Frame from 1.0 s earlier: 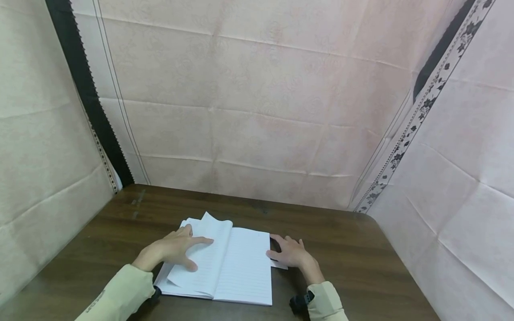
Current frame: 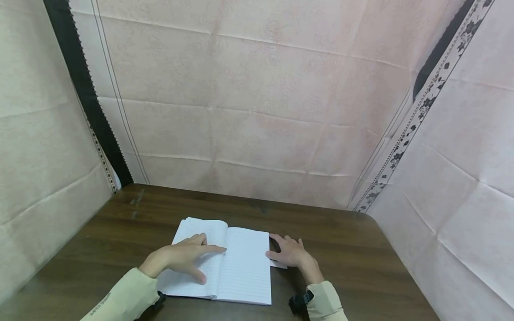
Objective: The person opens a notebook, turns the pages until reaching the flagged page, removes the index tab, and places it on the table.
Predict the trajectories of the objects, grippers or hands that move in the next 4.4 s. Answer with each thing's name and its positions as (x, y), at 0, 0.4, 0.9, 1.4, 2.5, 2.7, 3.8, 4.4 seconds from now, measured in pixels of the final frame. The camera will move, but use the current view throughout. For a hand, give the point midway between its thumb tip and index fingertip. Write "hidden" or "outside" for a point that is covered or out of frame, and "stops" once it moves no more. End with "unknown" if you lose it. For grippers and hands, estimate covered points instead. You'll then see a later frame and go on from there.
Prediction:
left hand: (213, 265) (214, 269) (225, 279) (231, 292) (233, 284) (235, 277) (235, 249) (227, 235)

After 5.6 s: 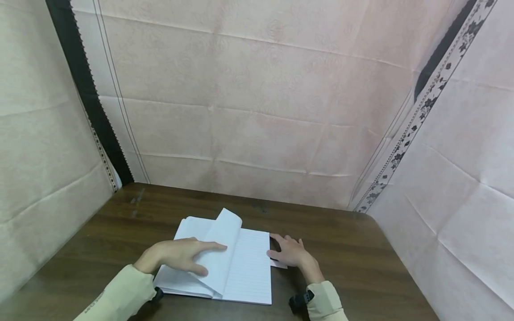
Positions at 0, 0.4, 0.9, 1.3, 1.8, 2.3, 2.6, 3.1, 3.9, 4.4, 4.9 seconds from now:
left hand: (215, 260) (216, 241) (211, 239) (212, 251) (217, 266) (219, 271) (225, 280) (231, 289) (233, 291) (232, 289) (232, 284)

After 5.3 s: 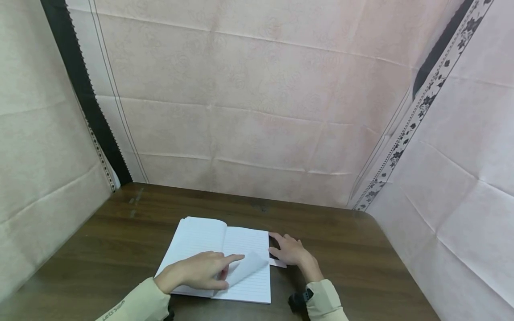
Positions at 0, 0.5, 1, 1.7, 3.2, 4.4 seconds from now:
left hand: (235, 271) (235, 255) (232, 250) (227, 242) (216, 249) (215, 258)

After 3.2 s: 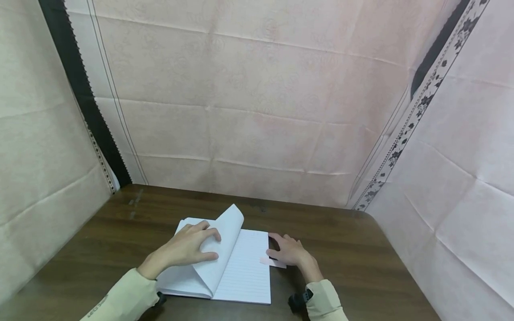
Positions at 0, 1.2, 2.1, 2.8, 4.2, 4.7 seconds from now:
left hand: (216, 250) (215, 259) (214, 276) (213, 276) (218, 274) (217, 274)
right hand: (266, 243) (266, 243) (266, 243) (265, 250) (267, 261) (272, 255)

